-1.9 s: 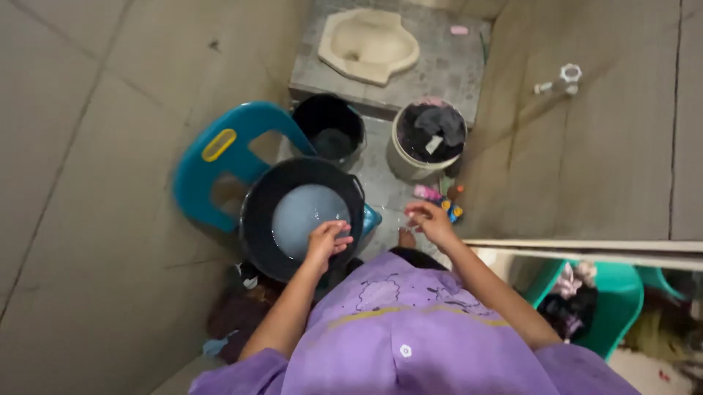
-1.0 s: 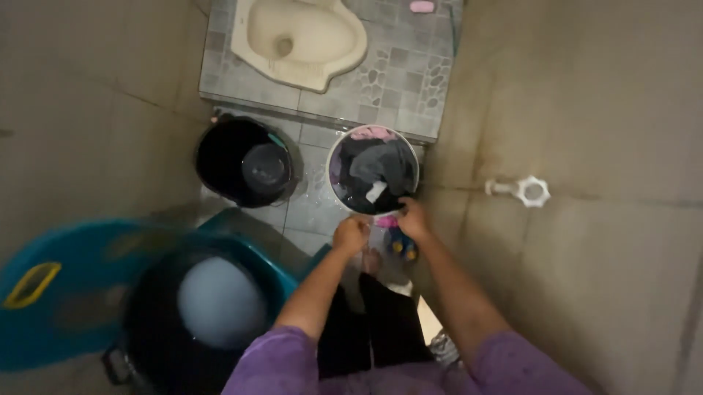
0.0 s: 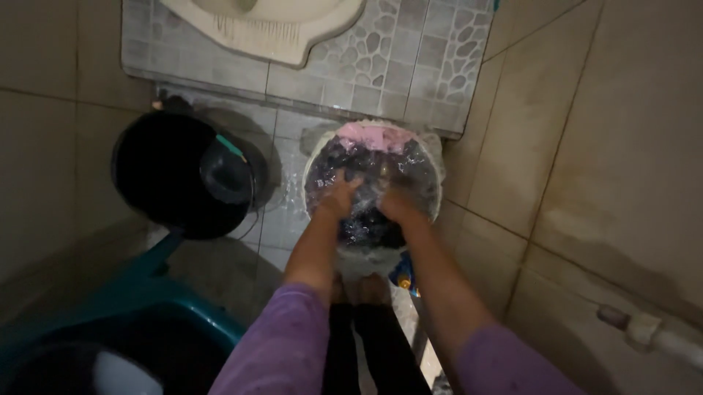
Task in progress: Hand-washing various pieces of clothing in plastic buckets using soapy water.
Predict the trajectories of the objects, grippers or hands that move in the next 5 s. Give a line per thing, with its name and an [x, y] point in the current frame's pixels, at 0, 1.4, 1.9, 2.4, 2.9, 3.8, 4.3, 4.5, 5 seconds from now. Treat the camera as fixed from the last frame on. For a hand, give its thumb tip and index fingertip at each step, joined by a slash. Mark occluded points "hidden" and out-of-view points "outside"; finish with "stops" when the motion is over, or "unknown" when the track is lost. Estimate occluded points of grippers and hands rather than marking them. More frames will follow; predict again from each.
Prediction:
small gray garment: [370, 195] [381, 235] [385, 236] [319, 292] [251, 350] [178, 375] stops
black garment with white tag: [368, 230] [368, 230] [368, 230] [368, 230] [368, 230] [348, 223] [363, 209] [363, 209] [371, 204]
left hand: [348, 195]/[364, 181] [383, 248]/[376, 222] [377, 219]/[376, 218] [378, 256]/[377, 268] [181, 361]/[210, 351] [252, 288]/[243, 284] [350, 225]/[357, 198] [348, 208]/[354, 199] [350, 211]/[351, 188]
right hand: [380, 202]/[381, 194] [402, 238]/[403, 230] [409, 218]/[412, 215] [330, 360]/[320, 354] outside/[204, 383] [333, 225]/[330, 205] [367, 227]/[379, 188] [380, 198]/[379, 188] [381, 210]/[385, 197]

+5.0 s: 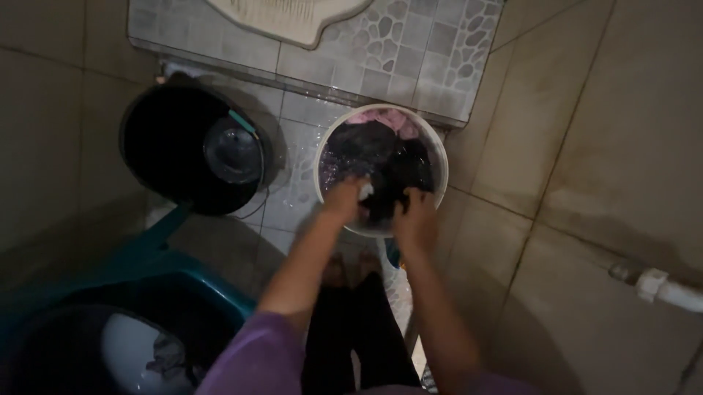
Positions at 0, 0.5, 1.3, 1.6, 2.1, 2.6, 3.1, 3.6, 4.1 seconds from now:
black garment with white tag: [384, 197] [370, 216] [472, 266] [518, 224] [452, 295] [391, 358] [407, 274] [202, 364] [172, 362]
left hand: [363, 204]/[365, 179] [358, 216]/[366, 202] [460, 322]/[483, 267] [458, 317]/[452, 253] outside outside outside/[374, 369] outside outside
right hand: [398, 205]/[404, 192] [384, 204]/[391, 187] outside outside outside unknown

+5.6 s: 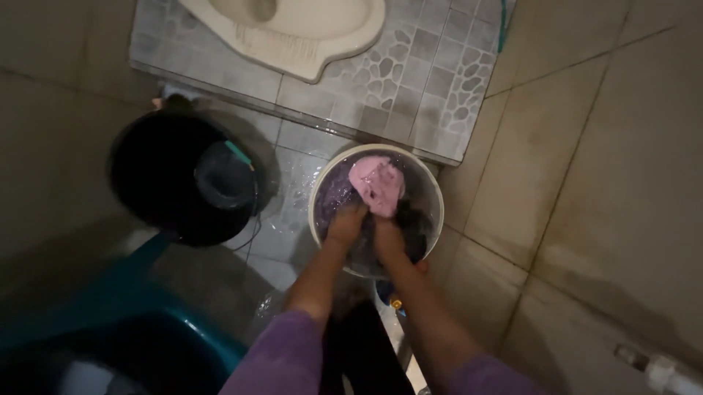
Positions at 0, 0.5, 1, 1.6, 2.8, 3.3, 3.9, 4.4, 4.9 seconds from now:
charcoal garment with white drawstring: [367, 234] [382, 221] [372, 215] [386, 231] [462, 296] [430, 302] [466, 309] [394, 329] outside
left hand: [360, 218]/[367, 205] [357, 228]/[364, 219] [360, 200]/[359, 197] [386, 255]/[371, 242] [466, 271]/[463, 249] [373, 242]/[393, 249] [556, 338]/[539, 289] [423, 335]/[391, 284] outside
right hand: [377, 226]/[375, 219] [387, 231]/[388, 220] [383, 206]/[386, 191] [411, 216]/[390, 223] outside/[472, 359] outside/[550, 389] [388, 382]/[380, 364] outside outside

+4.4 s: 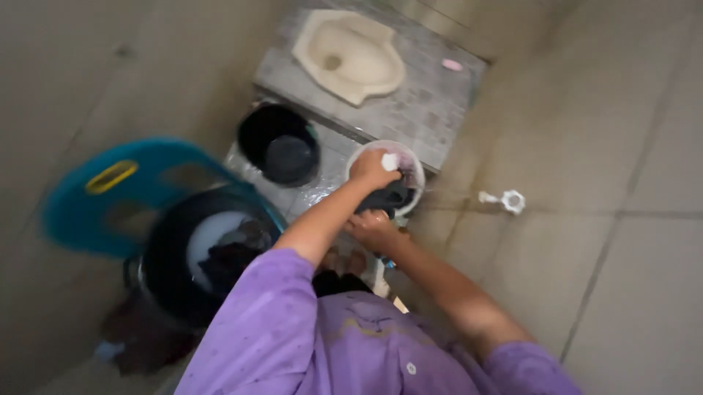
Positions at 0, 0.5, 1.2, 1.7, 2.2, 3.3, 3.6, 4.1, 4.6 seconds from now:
charcoal garment with white drawstring: [384, 197] [251, 251] [211, 225] stops
pink and black clothing bundle: [381, 154] [381, 154] [381, 154] [381, 154] [369, 162] [362, 192] [368, 191] [375, 188] [397, 194]
left hand: [399, 176]/[387, 156] [222, 249]/[215, 251] [246, 237]/[242, 235] [339, 212]/[338, 205] [362, 174]/[368, 154] [354, 192]/[358, 188] [362, 189]/[366, 176] [365, 175]/[367, 168] [394, 189]/[399, 171]
right hand: [353, 235]/[344, 226] [258, 285]/[256, 270] [286, 232]/[284, 222] [377, 205]/[379, 194] [368, 179]/[368, 157] [367, 205]/[369, 193] [377, 188]/[374, 187] [391, 182]/[377, 176] [425, 169]/[389, 168]

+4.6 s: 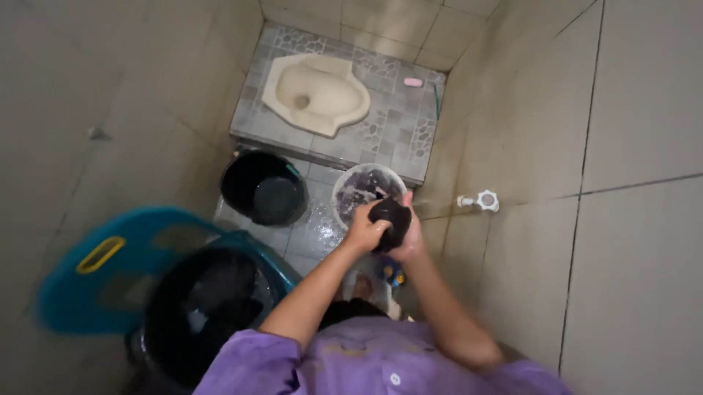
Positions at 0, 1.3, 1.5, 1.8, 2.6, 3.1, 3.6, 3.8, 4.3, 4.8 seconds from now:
pink and black clothing bundle: [390, 223] [269, 309] [255, 316] [252, 325] hidden hidden hidden hidden hidden hidden
blue-gray garment: hidden hidden hidden hidden [357, 227] [357, 223] [357, 221] [363, 218] [362, 228] [365, 207]
left hand: [385, 219]/[387, 201] [251, 304]/[265, 299] [234, 320]/[248, 312] [236, 341]/[242, 344] [336, 262]/[335, 264] [348, 239]/[345, 235] [353, 238]/[343, 225] [358, 246]/[352, 228] [359, 248]/[349, 237] [357, 231]/[364, 222]
right hand: [410, 195]/[377, 201] [251, 318]/[252, 294] [235, 325]/[234, 306] [262, 293]/[260, 270] [373, 264]/[376, 258] [357, 225]/[356, 207] [365, 226]/[370, 217] [371, 227]/[381, 214] [376, 224]/[386, 226] [394, 207]/[380, 210]

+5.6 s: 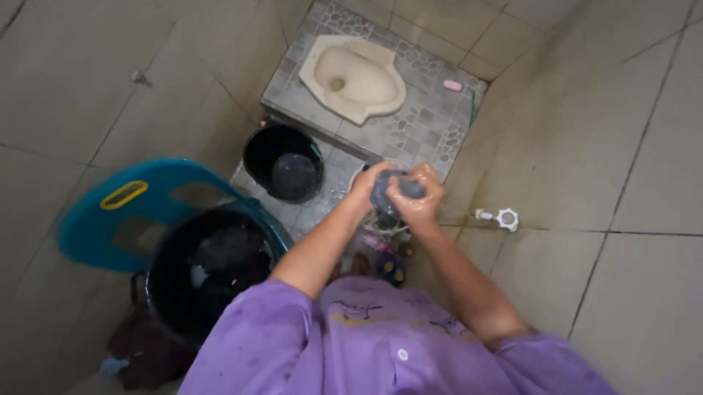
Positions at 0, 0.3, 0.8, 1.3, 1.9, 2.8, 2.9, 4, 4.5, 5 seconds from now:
blue-gray garment: [393, 191] [419, 177] [345, 211] [209, 272] [203, 261] [221, 261] [224, 266] [197, 263] [203, 232] [203, 232]
black bucket with green handle grip: [283, 162] [283, 162] [283, 162] [283, 162] [283, 162] [285, 131] [282, 143] [307, 198] [371, 235] [397, 221]
left hand: [384, 160]/[388, 166] [422, 184]/[414, 169] [347, 197]/[341, 181] [180, 256]/[158, 277] [242, 267]/[207, 242] [237, 243]/[214, 237] [236, 242]/[214, 239] [231, 250]/[222, 251] [324, 243]/[318, 247] [379, 229]/[367, 216]
right hand: [396, 176]/[405, 177] [375, 213]/[366, 207] [348, 249]/[336, 243] [232, 289]/[226, 255] [296, 222]/[297, 223] [306, 176]/[303, 174] [310, 174]/[307, 175] [345, 237]/[340, 237] [369, 260]/[368, 266] [387, 252]/[382, 251]

